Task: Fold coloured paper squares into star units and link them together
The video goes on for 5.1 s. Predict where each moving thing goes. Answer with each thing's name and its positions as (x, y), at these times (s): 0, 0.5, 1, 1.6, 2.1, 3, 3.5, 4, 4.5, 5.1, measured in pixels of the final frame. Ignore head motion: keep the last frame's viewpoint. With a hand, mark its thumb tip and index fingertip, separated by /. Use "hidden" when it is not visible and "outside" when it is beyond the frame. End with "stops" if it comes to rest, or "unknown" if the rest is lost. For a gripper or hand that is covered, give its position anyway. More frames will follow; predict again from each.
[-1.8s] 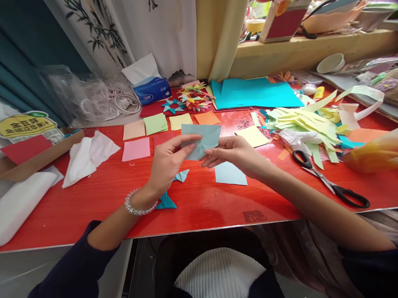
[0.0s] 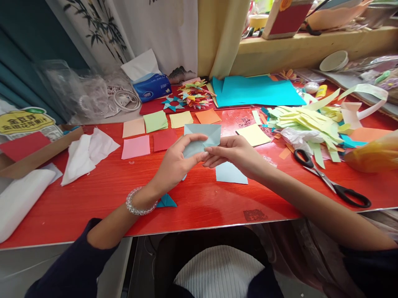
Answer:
left hand: (209, 152)/(207, 139) (205, 151)/(206, 140) (203, 146)/(199, 142) (200, 143)/(193, 117) (198, 137)/(196, 152) (204, 146)/(202, 146) (205, 148)/(206, 142) (206, 146)/(209, 147) (204, 144)/(204, 149) (206, 147)/(205, 151)
right hand: (204, 148)/(204, 156) (205, 146)/(203, 155) (206, 146)/(209, 158) (204, 152)/(211, 158) (201, 160)/(206, 165) (208, 156)/(215, 150) (209, 147)/(209, 148) (208, 144)/(210, 144) (208, 143)/(208, 151) (206, 142)/(213, 153)

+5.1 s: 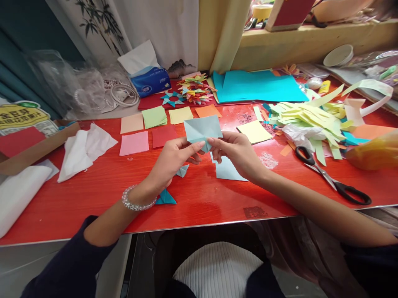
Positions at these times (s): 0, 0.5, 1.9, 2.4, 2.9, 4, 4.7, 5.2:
light blue creased paper square: (203, 132) (202, 133) (204, 136) (209, 144) (206, 151) (207, 161) (211, 157) (213, 154)
left hand: (206, 143)/(205, 147) (205, 142)/(203, 151) (213, 149)/(206, 157) (212, 158)/(205, 162) (197, 138)/(196, 144) (207, 151)/(200, 157) (208, 151)/(198, 159) (205, 148)/(199, 157)
right hand: (207, 138)/(213, 149) (206, 141)/(212, 151) (206, 140)/(212, 153) (213, 132)/(211, 117) (209, 146)/(202, 142) (203, 148)/(210, 156) (206, 143)/(212, 152) (207, 141)/(211, 148)

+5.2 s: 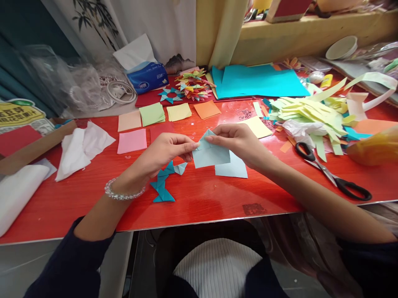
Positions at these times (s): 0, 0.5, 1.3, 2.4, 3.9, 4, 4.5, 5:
light blue creased paper square: (211, 151) (211, 149) (206, 153) (203, 164) (208, 157) (207, 156) (207, 159) (206, 163)
left hand: (203, 145)/(197, 154) (201, 137)/(197, 152) (204, 140)/(199, 149) (207, 145)/(200, 152) (206, 145)/(192, 156) (206, 145)/(194, 156) (205, 151)/(196, 160) (207, 150)/(202, 153)
right hand: (205, 137)/(209, 145) (206, 134)/(211, 144) (202, 143)/(212, 151) (198, 159)/(212, 165) (202, 151)/(217, 154) (202, 151)/(215, 154) (203, 155)/(223, 155) (203, 158)/(222, 158)

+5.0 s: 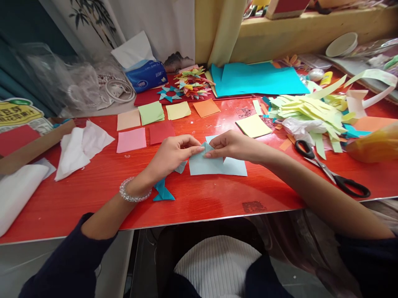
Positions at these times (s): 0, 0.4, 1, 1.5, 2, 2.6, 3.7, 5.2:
light blue creased paper square: (206, 161) (206, 167) (205, 161) (207, 166) (203, 163) (200, 166) (196, 165) (196, 164)
left hand: (207, 148)/(202, 152) (208, 150)/(202, 155) (205, 150)/(197, 156) (195, 165)/(200, 163) (185, 165)/(200, 165) (180, 163)/(199, 165) (180, 164)/(200, 162) (186, 170)/(203, 171)
right hand: (202, 157)/(221, 157) (201, 160)/(216, 163) (206, 153)/(210, 156) (208, 158)/(206, 149) (217, 173)/(206, 171) (220, 166)/(209, 169) (208, 166)/(204, 170) (204, 163)/(204, 164)

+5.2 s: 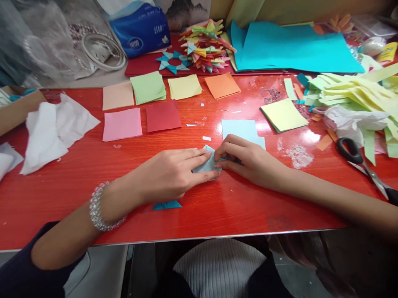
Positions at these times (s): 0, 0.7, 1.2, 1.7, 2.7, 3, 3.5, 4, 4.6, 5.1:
light blue creased paper square: (208, 162) (210, 162) (211, 162) (212, 162) (213, 166) (213, 166) (213, 165) (216, 163) stops
left hand: (195, 171)/(217, 172) (199, 174)/(215, 171) (192, 172)/(215, 172) (189, 173)/(214, 173) (196, 178)/(209, 172) (198, 181)/(210, 172) (198, 181)/(205, 176) (211, 169)/(206, 173) (212, 166)/(207, 171) (214, 166)/(206, 168)
right hand: (218, 161)/(218, 163) (222, 155)/(219, 156) (237, 172)/(221, 167) (243, 170)/(229, 166) (231, 176)/(218, 169) (230, 175)/(221, 171) (230, 175)/(220, 171) (228, 176)/(221, 172) (229, 177)/(221, 173) (223, 175)/(223, 175)

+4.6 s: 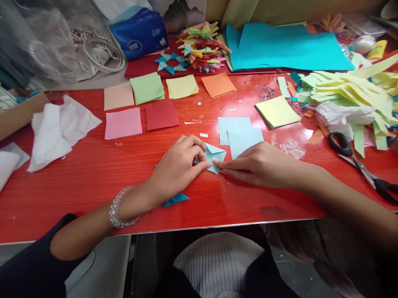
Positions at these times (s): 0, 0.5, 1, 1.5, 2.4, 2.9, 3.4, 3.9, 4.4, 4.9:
left hand: (209, 161)/(204, 166) (210, 161)/(203, 163) (209, 161)/(204, 158) (208, 161)/(204, 159) (202, 163)/(207, 149) (199, 162)/(209, 158) (198, 160)/(207, 152) (200, 172)/(206, 161) (204, 167)/(201, 167) (201, 157)/(208, 148)
right hand: (224, 171)/(218, 168) (219, 169)/(220, 170) (214, 167)/(221, 162) (216, 180)/(212, 174) (230, 171)/(222, 167) (226, 168)/(219, 168) (226, 176)/(207, 166) (223, 172)/(216, 162) (219, 170)/(219, 160) (226, 160)/(221, 162)

